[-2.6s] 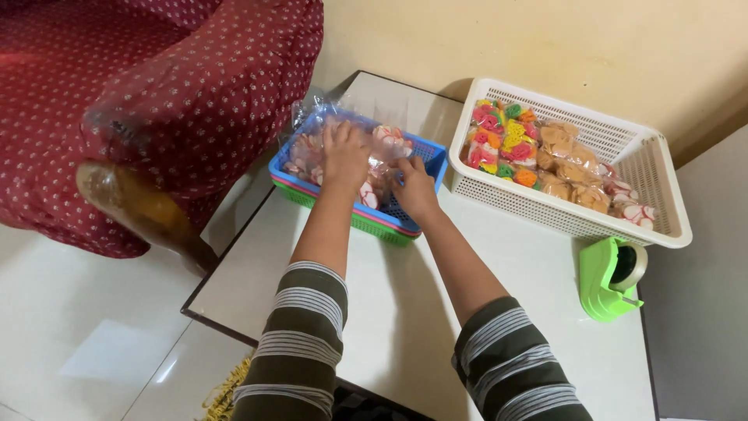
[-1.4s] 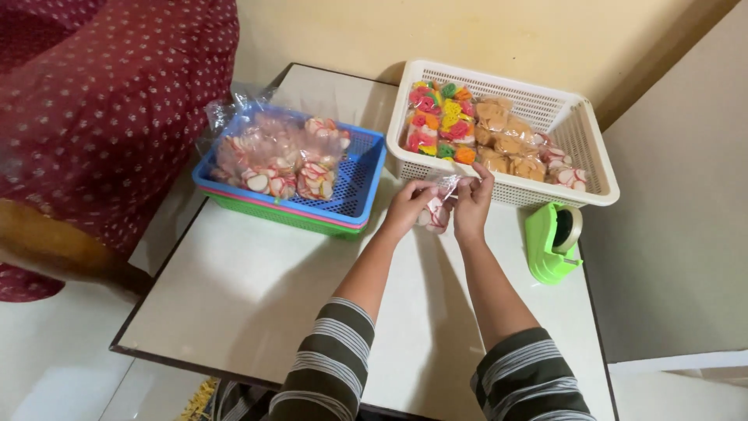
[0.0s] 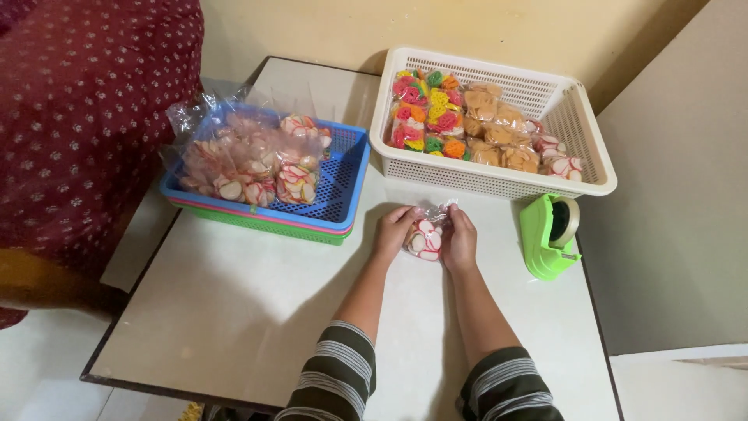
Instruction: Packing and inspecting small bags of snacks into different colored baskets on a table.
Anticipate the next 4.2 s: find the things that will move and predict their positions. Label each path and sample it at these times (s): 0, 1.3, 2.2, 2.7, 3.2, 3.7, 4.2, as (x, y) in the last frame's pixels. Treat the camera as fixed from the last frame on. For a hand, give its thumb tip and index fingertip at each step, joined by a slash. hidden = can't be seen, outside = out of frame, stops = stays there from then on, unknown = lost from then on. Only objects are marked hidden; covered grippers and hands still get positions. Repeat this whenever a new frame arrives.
right hand: (452, 207)/(443, 207) (433, 213)/(433, 216) (445, 208)/(438, 215) (433, 220)/(432, 209) (422, 222)/(425, 207) stops

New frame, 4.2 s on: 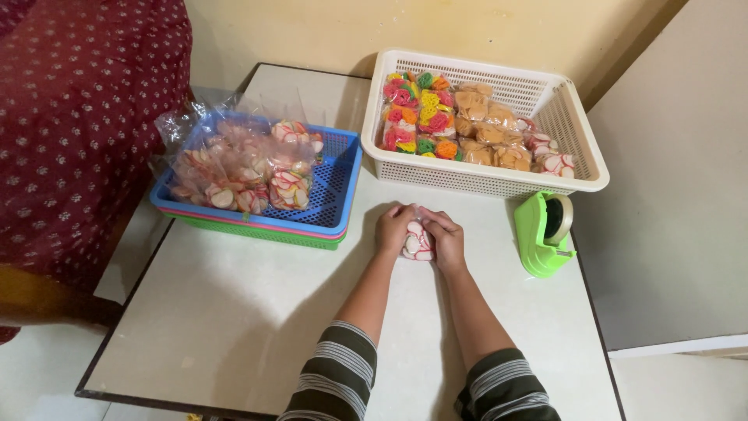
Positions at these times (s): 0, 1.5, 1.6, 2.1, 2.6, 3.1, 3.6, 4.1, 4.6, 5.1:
left hand: (415, 207)/(413, 212) (416, 216)/(415, 207) (417, 217)/(417, 207) (415, 218)/(418, 211) (416, 221)/(417, 209) (420, 221)/(419, 209) (414, 223)/(416, 216) (410, 222)/(414, 215) stops
right hand: (422, 222)/(421, 208) (419, 219)/(417, 212) (419, 221)/(418, 211) (418, 222)/(418, 214) (414, 222)/(419, 209) (419, 216)/(418, 211) (417, 224)/(418, 218) (414, 227)/(416, 216) (418, 225)/(419, 216) (411, 228)/(411, 219)

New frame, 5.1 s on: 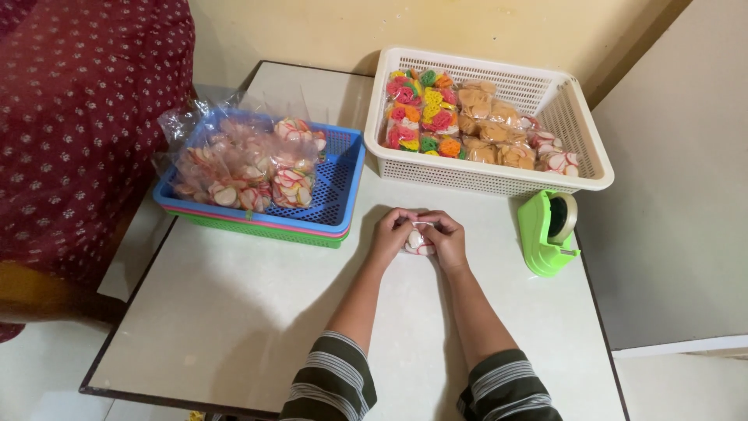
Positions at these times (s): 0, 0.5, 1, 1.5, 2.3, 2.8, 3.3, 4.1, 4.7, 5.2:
left hand: (409, 225)/(415, 219) (421, 215)/(415, 210) (415, 216)/(413, 209) (414, 214)/(412, 207) (415, 214)/(414, 209) (415, 214)/(415, 207) (403, 209)/(414, 209) (414, 213)/(414, 208) stops
right hand: (414, 227)/(413, 218) (424, 222)/(424, 216) (433, 220)/(429, 211) (435, 212)/(432, 208) (421, 218)/(424, 208) (433, 212)/(430, 206) (424, 216)/(422, 210) (428, 212)/(423, 209) (476, 196)/(476, 188) (569, 241)/(574, 240)

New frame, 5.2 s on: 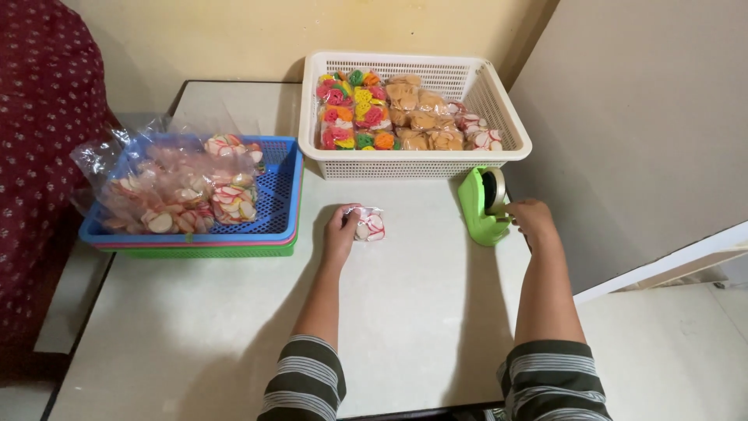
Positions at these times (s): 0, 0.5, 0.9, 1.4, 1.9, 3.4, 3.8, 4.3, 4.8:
small clear bag of red-and-white crackers: (368, 225) (368, 225) (368, 225) (366, 225) (367, 225) (363, 223) (362, 224) (361, 223) (355, 214)
right hand: (504, 211)/(510, 209) (508, 203)/(511, 204) (499, 225)/(508, 228) (495, 226)/(506, 228) (494, 228)/(511, 225) (372, 218)/(375, 200) (365, 217)/(360, 210) (367, 220)/(382, 207) (351, 228)/(361, 205)

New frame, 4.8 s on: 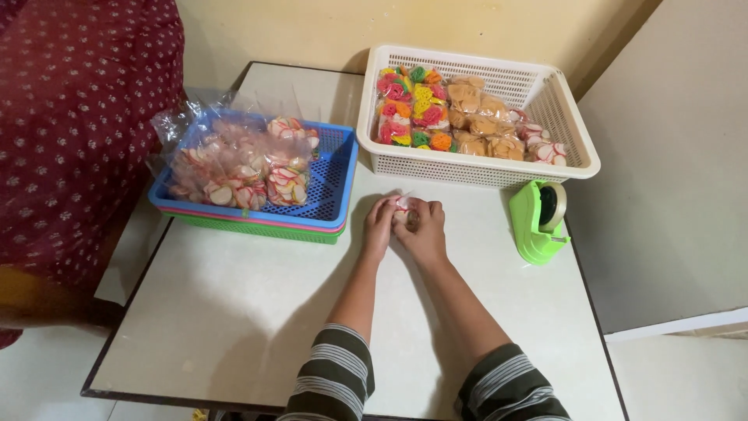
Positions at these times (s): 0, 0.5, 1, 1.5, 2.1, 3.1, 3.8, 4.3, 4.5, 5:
small clear bag of red-and-white crackers: (402, 212) (410, 214) (409, 218) (407, 219) (406, 217) (417, 212) stops
left hand: (392, 200)/(397, 194) (400, 204)/(396, 194) (398, 202)/(396, 193) (392, 200)/(392, 193) (390, 198)/(392, 198) (412, 209)/(404, 198) (406, 203)/(397, 192) (406, 204)/(395, 191) (412, 208)/(402, 193) (410, 210)/(394, 188)
right hand: (397, 225)/(409, 203) (419, 211)/(423, 200) (428, 207)/(426, 205) (425, 207)/(423, 207) (424, 208)/(421, 210) (418, 209)/(423, 199) (414, 214)/(419, 202) (410, 219)/(421, 201) (423, 206)/(424, 194) (422, 208)/(425, 202)

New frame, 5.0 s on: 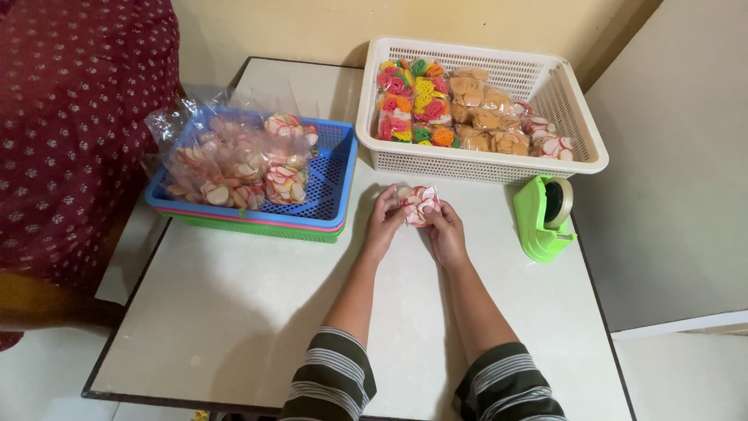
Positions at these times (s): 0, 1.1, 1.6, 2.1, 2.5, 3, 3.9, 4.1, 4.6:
small clear bag of red-and-white crackers: (417, 206) (422, 214) (418, 209) (417, 224) (410, 208) (421, 204) (460, 162) (495, 131) (546, 102)
left hand: (412, 207)/(395, 185) (423, 213)/(411, 201) (417, 209)/(408, 201) (424, 215)/(414, 204) (410, 201)/(400, 195) (406, 202)/(396, 196) (447, 164)/(432, 151) (481, 134)/(468, 126) (532, 107)/(533, 94)
right hand: (424, 206)/(426, 200) (438, 202)/(434, 197) (428, 204)/(429, 193) (435, 205)/(431, 200) (420, 209)/(427, 193) (416, 213)/(431, 191) (463, 168)/(483, 148) (497, 145)/(523, 114) (553, 110)/(560, 100)

